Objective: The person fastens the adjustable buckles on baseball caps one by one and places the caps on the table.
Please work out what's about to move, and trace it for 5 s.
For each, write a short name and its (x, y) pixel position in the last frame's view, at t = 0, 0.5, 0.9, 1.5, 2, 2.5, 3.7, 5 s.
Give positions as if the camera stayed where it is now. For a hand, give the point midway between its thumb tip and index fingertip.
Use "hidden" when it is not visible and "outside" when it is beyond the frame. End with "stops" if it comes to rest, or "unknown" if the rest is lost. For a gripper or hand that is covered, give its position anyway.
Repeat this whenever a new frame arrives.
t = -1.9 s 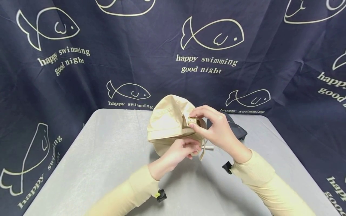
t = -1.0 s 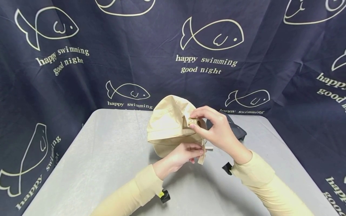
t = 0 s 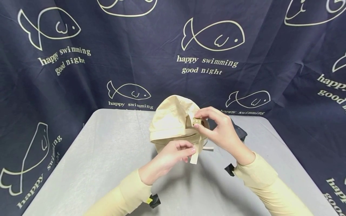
left hand: (199, 151) (193, 143) (187, 133) (182, 123) (181, 119) (181, 118) (181, 118) (184, 122)

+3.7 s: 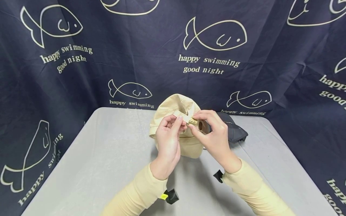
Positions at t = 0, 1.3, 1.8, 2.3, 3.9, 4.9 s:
left hand: (183, 118) (185, 122) (184, 122) (184, 123) (189, 125) (189, 122)

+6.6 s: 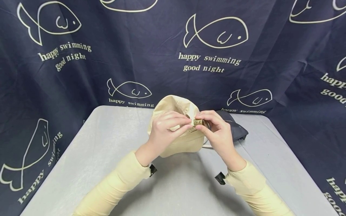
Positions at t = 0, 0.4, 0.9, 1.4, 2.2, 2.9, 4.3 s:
right hand: (200, 122) (200, 123) (201, 124) (200, 124) (204, 121) (205, 124) (214, 118)

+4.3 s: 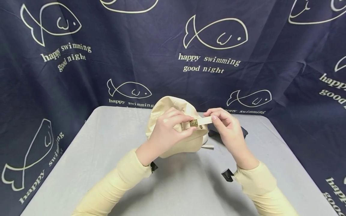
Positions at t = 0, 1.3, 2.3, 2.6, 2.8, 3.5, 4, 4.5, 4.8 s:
right hand: (213, 119) (225, 117) (214, 119) (205, 124) (201, 126) (200, 129) (199, 130) (202, 125) (204, 124)

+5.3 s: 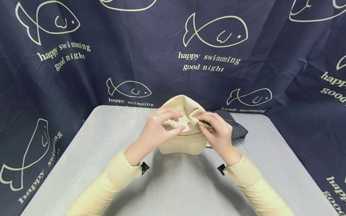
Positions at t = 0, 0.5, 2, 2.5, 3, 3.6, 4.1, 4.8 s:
left hand: (186, 122) (179, 116) (170, 112) (169, 110) (169, 111) (169, 113) stops
right hand: (203, 120) (203, 121) (205, 126) (207, 126) (210, 112) (201, 116) (203, 117) (202, 123)

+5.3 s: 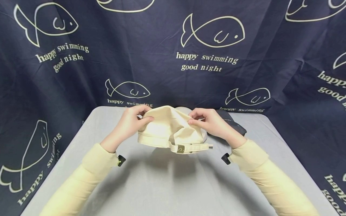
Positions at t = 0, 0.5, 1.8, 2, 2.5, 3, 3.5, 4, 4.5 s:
beige baseball cap: (172, 128) (160, 126) (142, 107) (142, 106) (145, 108) (145, 114) (144, 120) (144, 124) (145, 125)
left hand: (156, 117) (141, 116) (124, 100) (125, 97) (130, 99) (131, 105) (131, 110) (131, 116) (131, 119)
right hand: (193, 122) (182, 117) unknown

